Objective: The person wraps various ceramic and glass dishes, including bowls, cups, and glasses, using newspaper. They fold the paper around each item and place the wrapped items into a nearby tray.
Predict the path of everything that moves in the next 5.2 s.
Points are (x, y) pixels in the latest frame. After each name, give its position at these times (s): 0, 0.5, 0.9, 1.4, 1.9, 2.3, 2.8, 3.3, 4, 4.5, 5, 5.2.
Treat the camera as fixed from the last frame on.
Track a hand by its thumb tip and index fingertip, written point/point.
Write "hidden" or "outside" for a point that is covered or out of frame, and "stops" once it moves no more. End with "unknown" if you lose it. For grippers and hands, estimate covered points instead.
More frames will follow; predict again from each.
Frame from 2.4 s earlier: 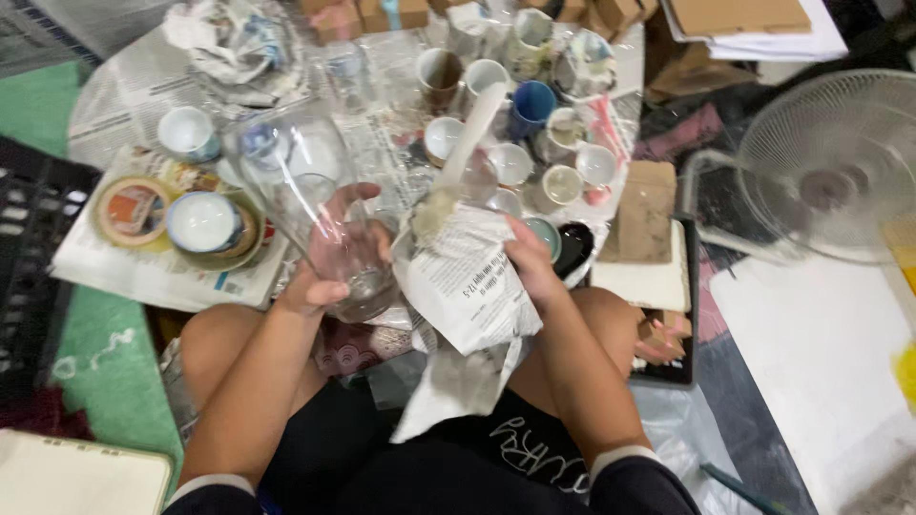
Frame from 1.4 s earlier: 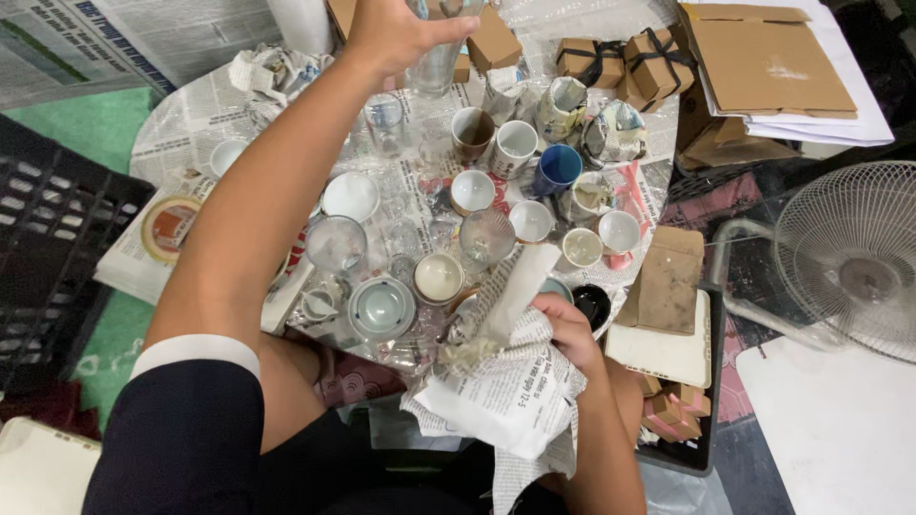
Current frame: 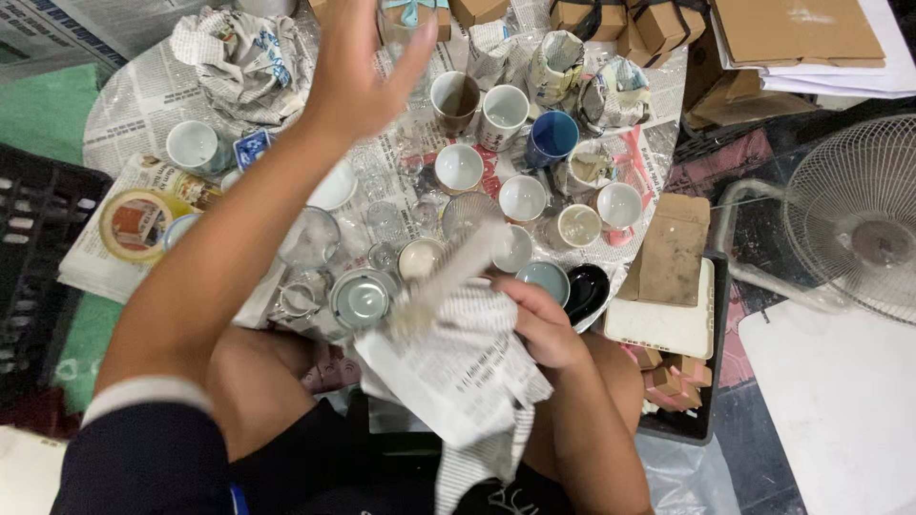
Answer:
black-and-white newspaper sheet with tape strip: (451, 365) (368, 407) (444, 449) (708, 433) (603, 412) (595, 409) (616, 412) hidden hidden hidden hidden hidden
small newspaper wrapper with masking tape: (584, 169) (584, 169) (584, 169) (584, 169) (584, 169) (584, 169) (584, 169) (584, 169) (584, 169) (593, 171) (577, 169) (413, 269)
left hand: (421, 55)/(408, 15) (365, 380)/(336, 323) (440, 434)/(458, 418) (524, 508)/(556, 492) (521, 507)/(548, 492) (512, 496)/(538, 483) (519, 474)/(554, 470) (497, 435)/(522, 430) (470, 392)/(483, 390) (457, 384)/(465, 382) (418, 319)/(418, 309) (352, 312)/(369, 236)
right hand: (507, 307)/(491, 292) (390, 370)/(365, 340) (450, 446)/(457, 360) (692, 436)/(731, 440) (594, 426)/(604, 423) (593, 407)/(598, 409) (569, 412)/(572, 406) (585, 413)/(583, 393) (588, 187)/(593, 170) (598, 186)/(605, 172) (595, 203)/(618, 184) (476, 288)/(474, 275)

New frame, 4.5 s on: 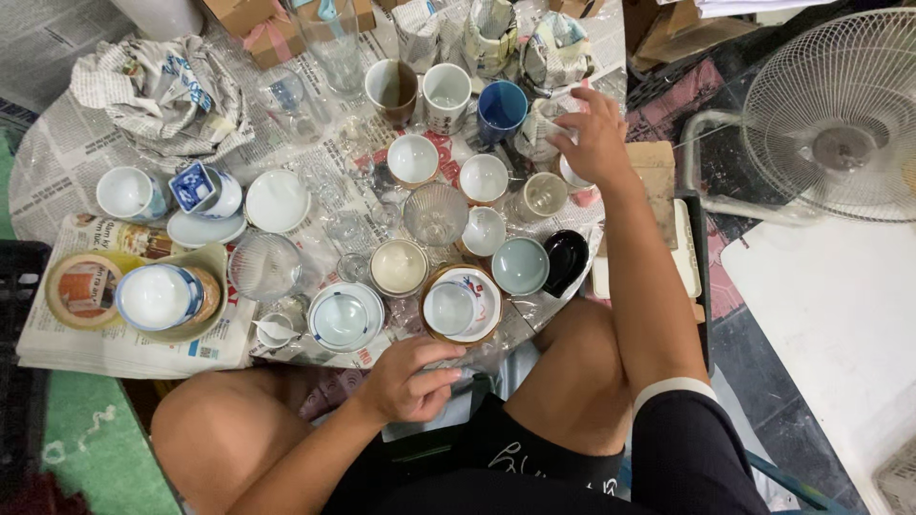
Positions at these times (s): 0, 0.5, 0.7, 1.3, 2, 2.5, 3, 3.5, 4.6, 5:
small newspaper wrapper with masking tape: (544, 129) (508, 133) (339, 289) (319, 334) (347, 322) (336, 316) (343, 317) (333, 294) (389, 402) (395, 420)
cream ceramic cup: hidden hidden hidden hidden hidden (389, 311) (402, 303) (370, 361) (555, 113) (550, 114)
left hand: (448, 375)/(453, 372) (393, 318)/(389, 309) (317, 328)/(320, 244) (291, 326)/(344, 273) (334, 279)/(381, 271) (319, 275)/(374, 263) (326, 303)/(347, 259) (287, 270)/(329, 263) (349, 324)/(378, 334) (351, 335)/(384, 339)
right hand: (553, 143)/(558, 128) (546, 160)/(563, 135) (440, 275)/(432, 262) (396, 352)/(400, 354) (400, 329)/(401, 325) (411, 362)/(416, 352) (411, 330)/(406, 317) (410, 373)/(400, 359) (565, 119)/(578, 116) (557, 127)/(555, 124)

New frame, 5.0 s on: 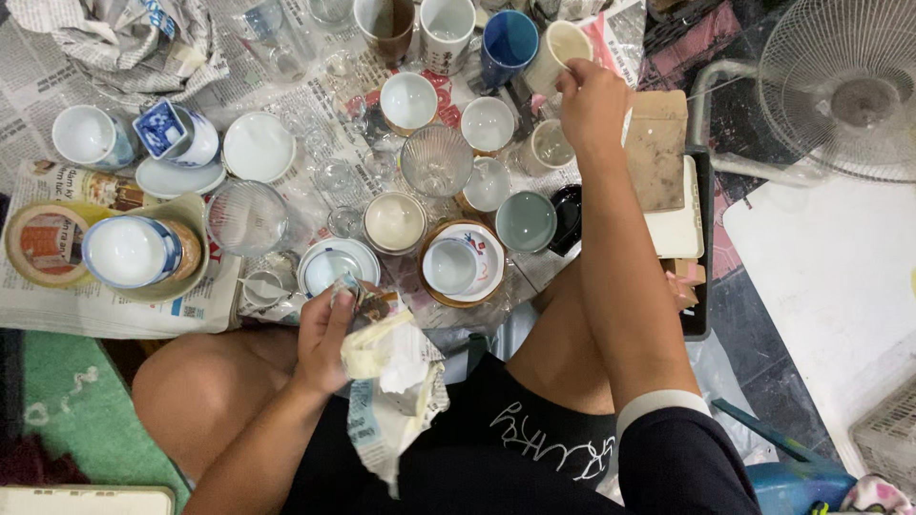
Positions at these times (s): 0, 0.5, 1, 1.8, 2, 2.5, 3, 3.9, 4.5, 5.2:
small newspaper wrapper with masking tape: (391, 383) (391, 365) (382, 293) (555, 355) (687, 319) (621, 331) (610, 330) hidden hidden hidden
cream ceramic cup: (558, 54) (546, 67) stops
left hand: (343, 295)/(377, 299) (344, 280)/(380, 290) (322, 248)/(350, 242) (499, 419)/(518, 408) (502, 426)/(531, 427) (476, 387)/(499, 385) (483, 389)/(506, 380) (486, 324)/(522, 322) (461, 330)/(482, 323) (457, 338)/(477, 323)
right hand: (565, 70)/(563, 67) (542, 68)/(547, 92) (522, 189)/(522, 112) (581, 360)/(591, 352) (683, 335)/(694, 324) (583, 313)/(587, 309) (553, 315)/(560, 313) (641, 216)/(636, 200) (551, 24)/outside (563, 10)/outside

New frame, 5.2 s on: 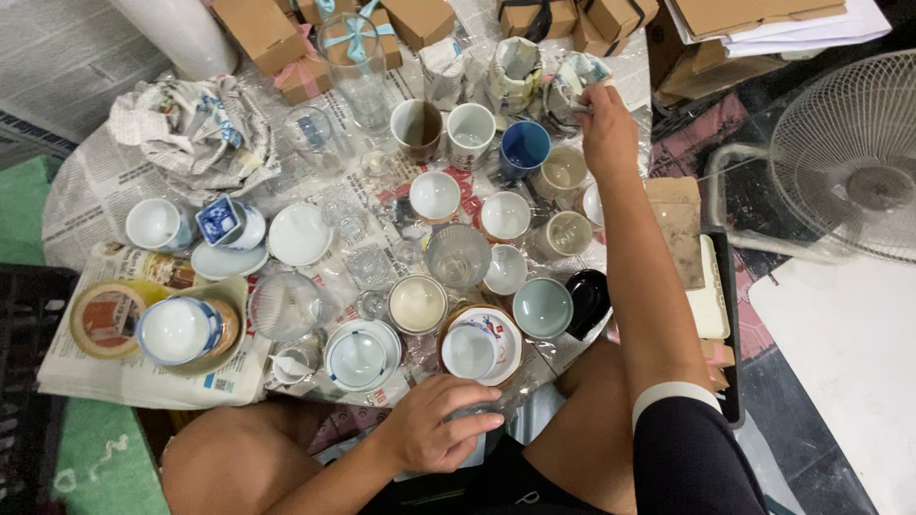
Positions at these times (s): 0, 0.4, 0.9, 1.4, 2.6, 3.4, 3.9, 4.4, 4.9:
newspaper sheet with red and blue print: (577, 86) (600, 28) (405, 315) (352, 392) (374, 394) (383, 398) (383, 396) (362, 395) (339, 396)
left hand: (475, 429)/(494, 418) (485, 412)/(504, 410) (338, 363)/(387, 299) (328, 387)/(378, 332) (355, 385)/(397, 331) (390, 434)/(390, 339) (395, 427)/(389, 337) (293, 383)/(362, 316) (256, 409)/(336, 313)
right hand: (578, 114)/(587, 99) (617, 80)/(626, 63) (487, 323)/(476, 326) (421, 412)/(412, 389) (427, 415)/(450, 380) (415, 433)/(445, 401) (425, 407)/(475, 397) (475, 398)/(477, 391) (460, 365)/(466, 347)

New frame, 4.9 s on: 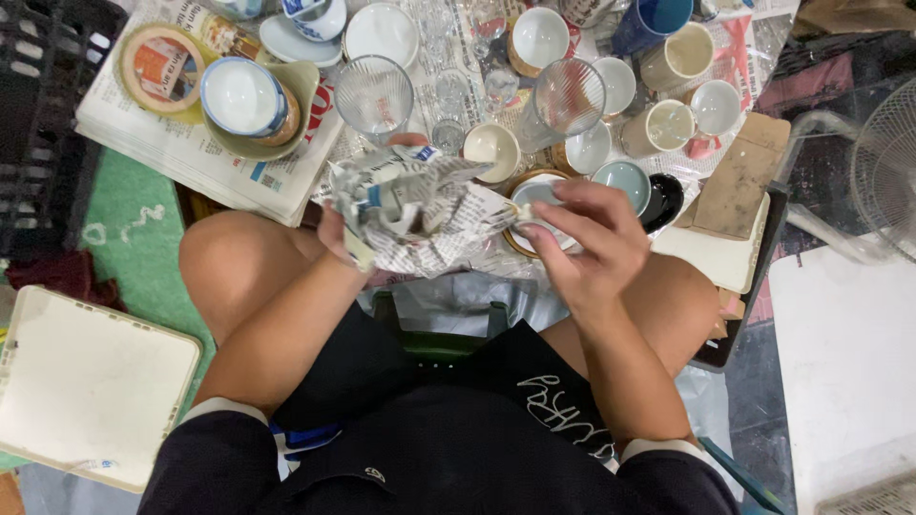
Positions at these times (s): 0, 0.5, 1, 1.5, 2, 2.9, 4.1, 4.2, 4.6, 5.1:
newspaper sheet with red and blue print: (418, 212) (462, 249) (434, 210) (475, 250) (465, 286) (388, 304) (455, 316) (447, 316) (451, 325) (463, 307)
light blue ceramic cup: hidden hidden hidden hidden (448, 259) (530, 281) (799, 60) (770, 61) (744, 51) (743, 49)
left hand: (324, 204)/(409, 141) (438, 290)/(463, 186) (341, 197)/(373, 119) (423, 228)/(454, 158) (433, 204)/(446, 164) (409, 216)/(434, 193) (429, 217)/(444, 210) (426, 221)/(441, 216) (422, 223)/(439, 222) (435, 227)/(444, 215)
right hand: (538, 221)/(547, 207) (526, 258)/(534, 224) (559, 354)/(536, 310) (487, 277)/(493, 259) (480, 286)/(493, 270) (588, 211)/(534, 204) (784, 71)/(793, 70) (753, 78)/(765, 74) (712, 76)/(727, 64) (717, 60)/(721, 54)

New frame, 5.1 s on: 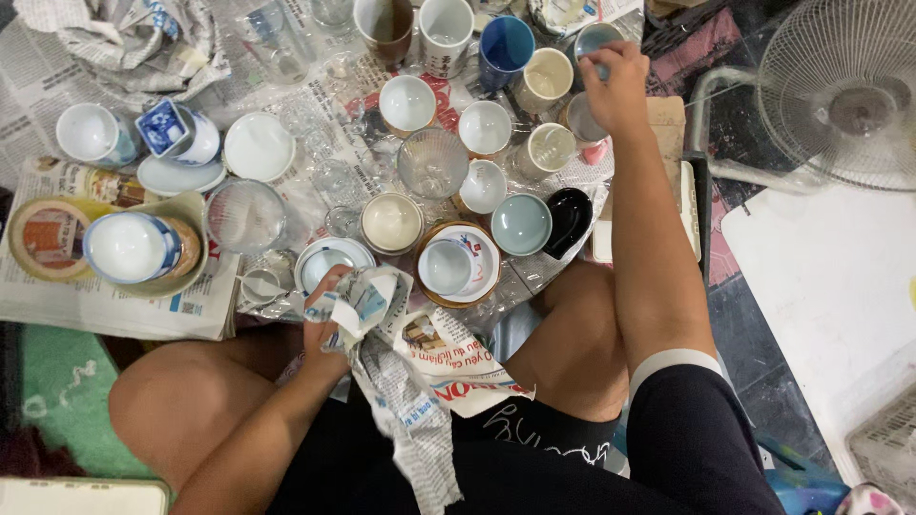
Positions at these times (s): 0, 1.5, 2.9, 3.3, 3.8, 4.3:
newspaper sheet with red and blue print: (404, 365) (394, 332) (372, 310) (417, 359) (485, 360) (687, 364)
light blue ceramic cup: (597, 50) (530, 101) (530, 101) (530, 101) hidden hidden
left hand: (354, 297)/(363, 281) (370, 322)/(370, 303) (406, 330)/(391, 306) (432, 370)/(425, 357) (423, 397)/(406, 344) (523, 436)/(533, 431)
right hand: (583, 62)/(586, 56) (442, 358)/(412, 323) (449, 335)/(415, 258) (412, 393)/(385, 317) (471, 373)/(465, 356) (683, 334)/(667, 346)

